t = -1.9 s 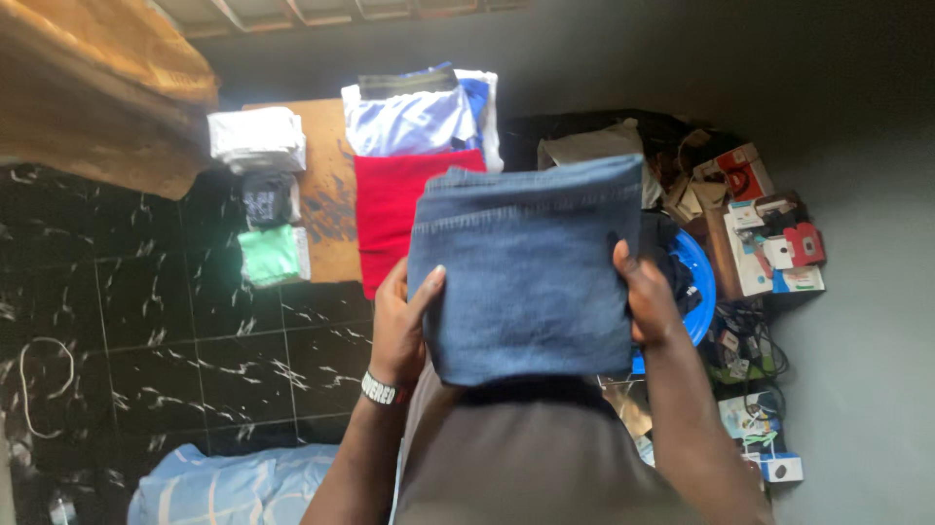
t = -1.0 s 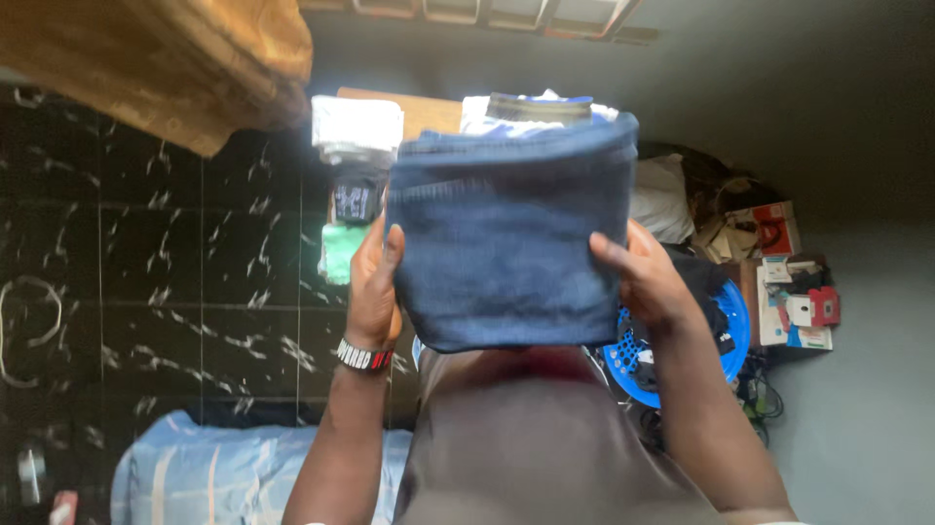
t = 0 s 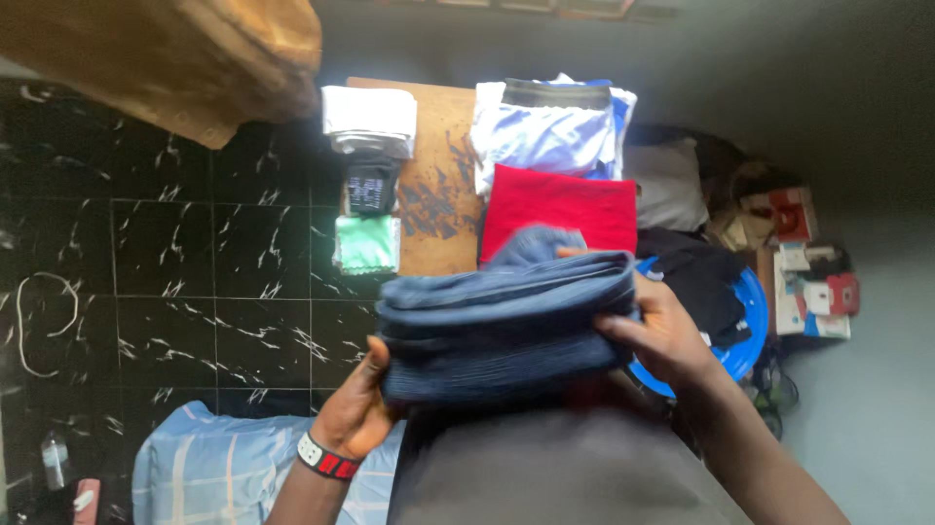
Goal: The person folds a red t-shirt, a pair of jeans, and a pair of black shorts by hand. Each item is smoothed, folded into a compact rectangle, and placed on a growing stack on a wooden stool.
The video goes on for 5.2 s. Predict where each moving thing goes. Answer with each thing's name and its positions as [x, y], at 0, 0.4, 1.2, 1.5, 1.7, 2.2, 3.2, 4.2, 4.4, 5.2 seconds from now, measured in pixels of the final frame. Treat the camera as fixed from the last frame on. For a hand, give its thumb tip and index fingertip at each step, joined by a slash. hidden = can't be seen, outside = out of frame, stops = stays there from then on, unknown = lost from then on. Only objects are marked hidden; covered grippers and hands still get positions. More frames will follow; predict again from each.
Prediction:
folded blue jeans: [505, 324] [394, 272] [405, 245] [404, 242] [409, 237] [417, 235] [423, 232] [503, 235] stops
left hand: [390, 340]/[414, 315] [362, 349]/[342, 305] [411, 283]/[397, 279] [416, 280]/[401, 275] [416, 283]/[403, 276] [413, 277]/[396, 282] [416, 276]/[395, 282] [515, 335]/[502, 335] [562, 363]/[564, 353] [619, 308]/[607, 315]
right hand: [597, 322]/[573, 293] [435, 240]/[424, 159] [390, 207]/[374, 187] [384, 193]/[378, 170] [398, 224]/[410, 214] [402, 252]/[399, 223] [412, 289]/[420, 283] unknown

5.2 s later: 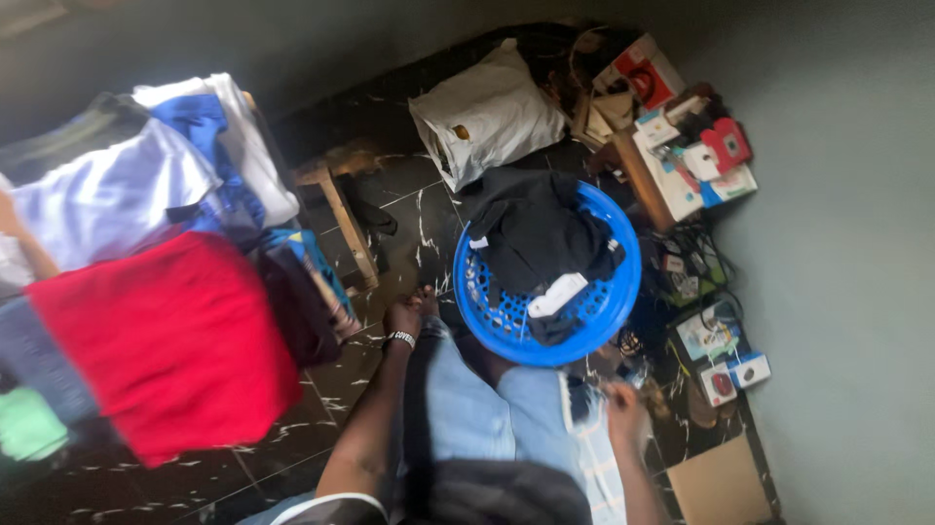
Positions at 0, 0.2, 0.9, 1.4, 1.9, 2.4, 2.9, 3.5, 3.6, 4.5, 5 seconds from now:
black sock: [373, 216] [373, 216] [373, 216] [412, 205] [425, 245] [606, 479] outside [856, 465] [867, 466] [588, 397] [564, 366]
black sock: [555, 327] [555, 327] [555, 327] [555, 327] [555, 327] hidden hidden hidden hidden [576, 307] [579, 305]
left hand: [423, 291]/[417, 302] [413, 246]/[410, 253] [410, 226]/[408, 222] [415, 214]/[411, 203] [445, 249]/[428, 233] [570, 402]/[568, 391] [686, 468]/[679, 429] [692, 392]/[669, 403] [690, 381]/[669, 397] [542, 368]/[527, 389] [514, 349]/[514, 369]
right hand: [606, 385]/[610, 382] [602, 374]/[607, 375] [571, 337]/[575, 338] [570, 336]/[574, 338] [603, 348]/[605, 344] [573, 408]/[586, 371] [649, 451]/[673, 426] [815, 380]/[794, 371] [839, 376]/[808, 365] [584, 321]/[586, 320] [560, 328]/[574, 320]

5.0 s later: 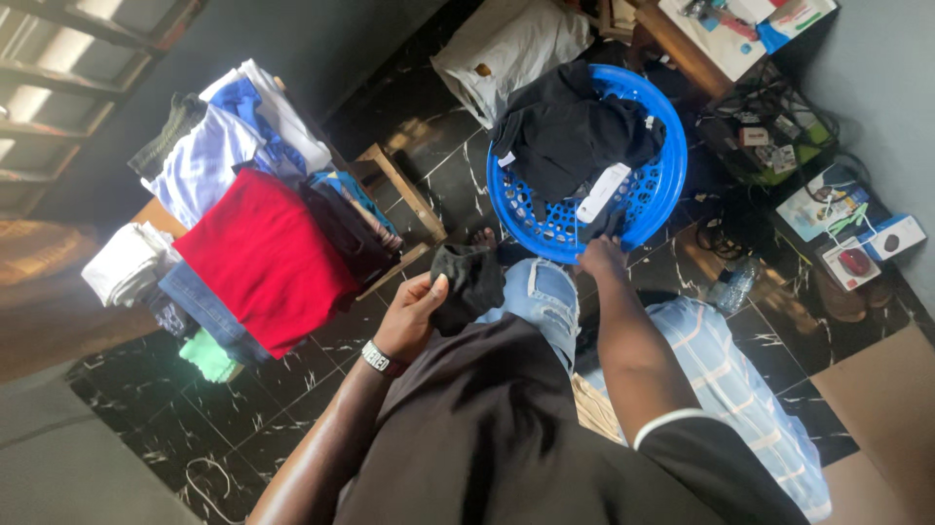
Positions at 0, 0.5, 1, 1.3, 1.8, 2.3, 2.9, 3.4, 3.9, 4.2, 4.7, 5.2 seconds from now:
black sock: [467, 283] [484, 269] [508, 263] [525, 266] [545, 284] [542, 286] [551, 300] [575, 328] [584, 328] [585, 323] [580, 318] [543, 293]
black sock: [605, 227] [590, 199] [611, 228] [592, 289] [586, 264] [636, 254] [569, 273] [594, 309] [593, 303] [595, 296] [590, 295] [553, 274]
left hand: [444, 281]/[451, 299] [455, 256]/[461, 271] [479, 253]/[492, 261] [507, 255]/[527, 251] [542, 269]/[562, 267] [526, 253]/[542, 258] [553, 297]/[565, 278] [554, 289]/[572, 295] [567, 319]/[589, 301] [555, 313]/[577, 306] [570, 330]/[574, 308] [535, 281]/[536, 290]
right hand: [573, 256]/[589, 244] [617, 234]/[613, 214] [647, 280]/[629, 268] [615, 341]/[608, 304] [596, 305]/[603, 283] [628, 323]/[645, 303] [631, 317]/[624, 298] [636, 343]/[655, 325] [603, 344]/[621, 328] [588, 345]/[629, 331] [605, 344]/[635, 317] [572, 329]/[570, 318]

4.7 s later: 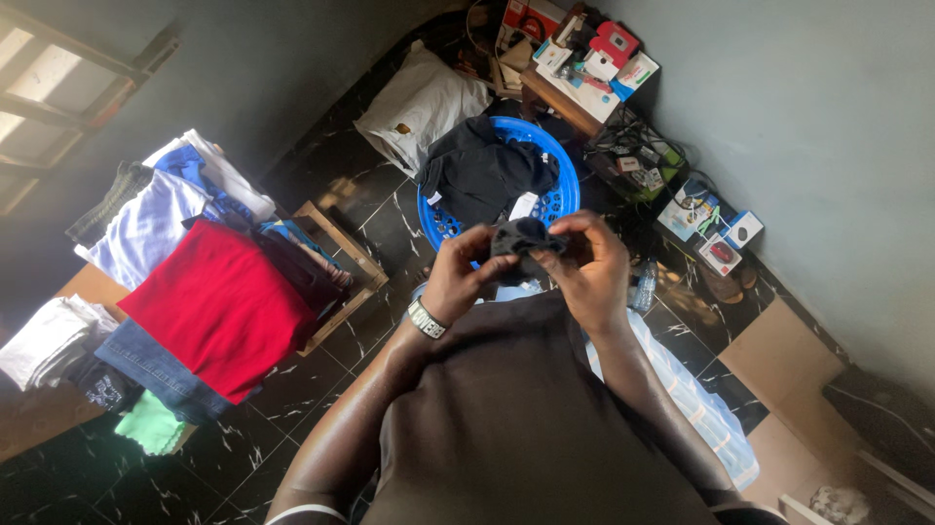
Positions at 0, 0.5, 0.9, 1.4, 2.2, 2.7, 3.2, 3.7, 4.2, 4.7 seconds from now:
black sock: [517, 245] [486, 236] [483, 238] [499, 243] [510, 256] [503, 241] [506, 239] [510, 225] [524, 261] [519, 238]
black sock: [526, 242] [495, 236] [492, 235] [509, 240] [519, 252] [512, 237] [515, 235] [517, 223] [531, 259] [524, 235]
left hand: [513, 261]/[512, 244] [475, 216]/[478, 227] [469, 223]/[467, 238] [476, 235]/[474, 228] [495, 240]/[506, 232] [475, 230]/[487, 231] [503, 253]/[506, 237] [504, 260]/[510, 226] [493, 236]/[481, 191] [489, 236]/[479, 200]
right hand: [538, 253]/[558, 232] [516, 267]/[514, 264] [535, 247]/[546, 241] [546, 247]/[549, 245] [524, 260]/[533, 216] [525, 252]/[546, 203] [527, 251]/[528, 230] [550, 237]/[559, 255] [567, 221]/[570, 242] [533, 243]/[551, 209]

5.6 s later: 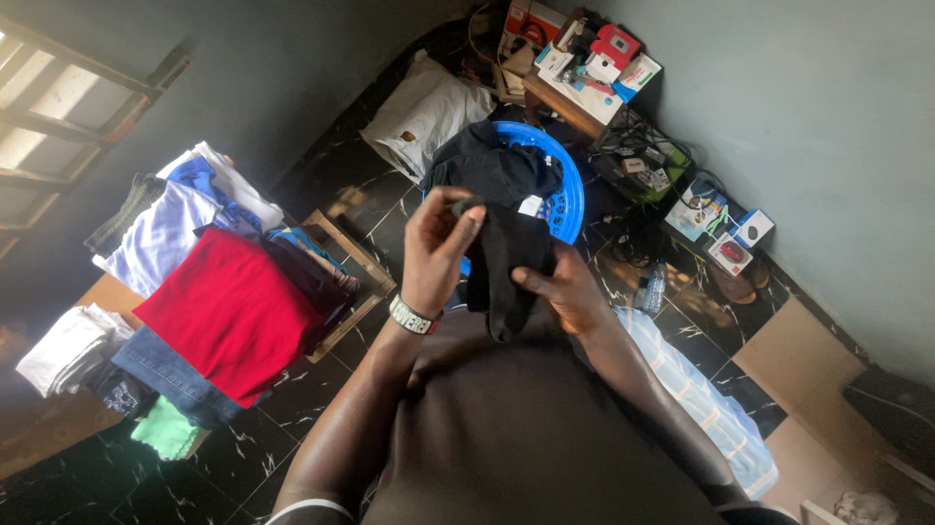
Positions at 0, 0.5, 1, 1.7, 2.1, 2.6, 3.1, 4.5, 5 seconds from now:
black sock: [500, 262] [516, 235] [512, 269] [445, 267] [373, 297] [255, 369] [188, 430] [137, 386] [133, 380]
black sock: [511, 262] [523, 230] [517, 267] [447, 263] [374, 292] [256, 364] [187, 426] [136, 383] [133, 377]
left hand: [477, 213]/[475, 207] [500, 242]/[506, 224] [470, 253]/[483, 239] [422, 301]/[409, 288] [305, 350]/[299, 337] [134, 425]/[146, 406] [95, 500]/[94, 487] [110, 430]/[93, 424] [128, 411]/[98, 403]
right hand: [522, 268]/[520, 234] [523, 250]/[535, 210] [528, 268]/[531, 271] [436, 306]/[429, 270] [329, 350]/[332, 317] [182, 407]/[183, 386] [86, 465]/[85, 443] [112, 443]/[88, 438] [117, 476]/[112, 468]

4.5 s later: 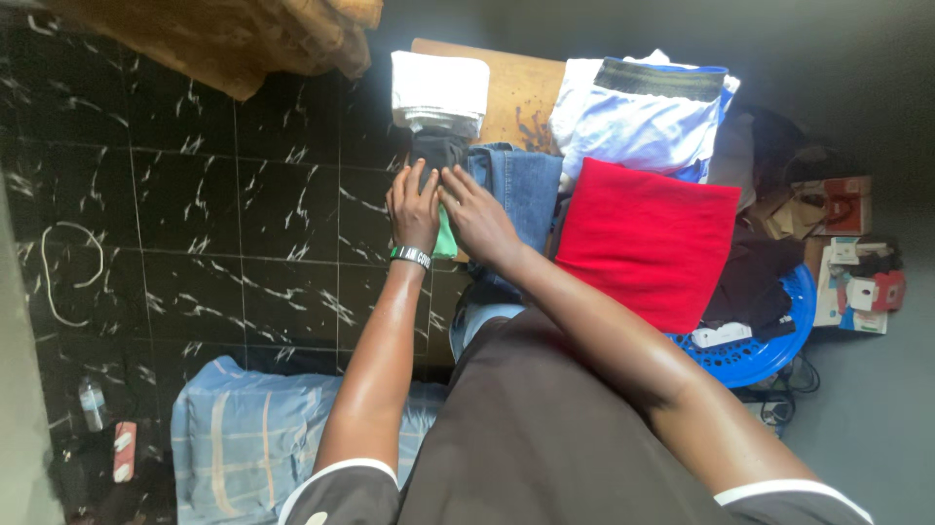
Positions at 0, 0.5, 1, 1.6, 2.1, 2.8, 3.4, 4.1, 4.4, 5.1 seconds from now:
black sock: [435, 155] [433, 143] [452, 165] stops
black sock: [438, 152] [436, 141] [454, 164] stops
black shorts: [752, 280] [752, 280] [752, 280] [752, 280] [752, 280] [776, 288] [838, 351] [927, 391] outside [923, 461]
left hand: [436, 191]/[434, 172] [469, 198]/[459, 164] [700, 352]/[708, 333] [877, 455]/[883, 438] outside [905, 415]/[897, 399] [912, 451]/[912, 432] outside outside outside
right hand: [453, 218]/[441, 190] [531, 304]/[519, 286] [690, 355]/[682, 347] [784, 413]/[780, 403] [806, 343]/[812, 332] [795, 321]/[805, 307] outside outside outside outside

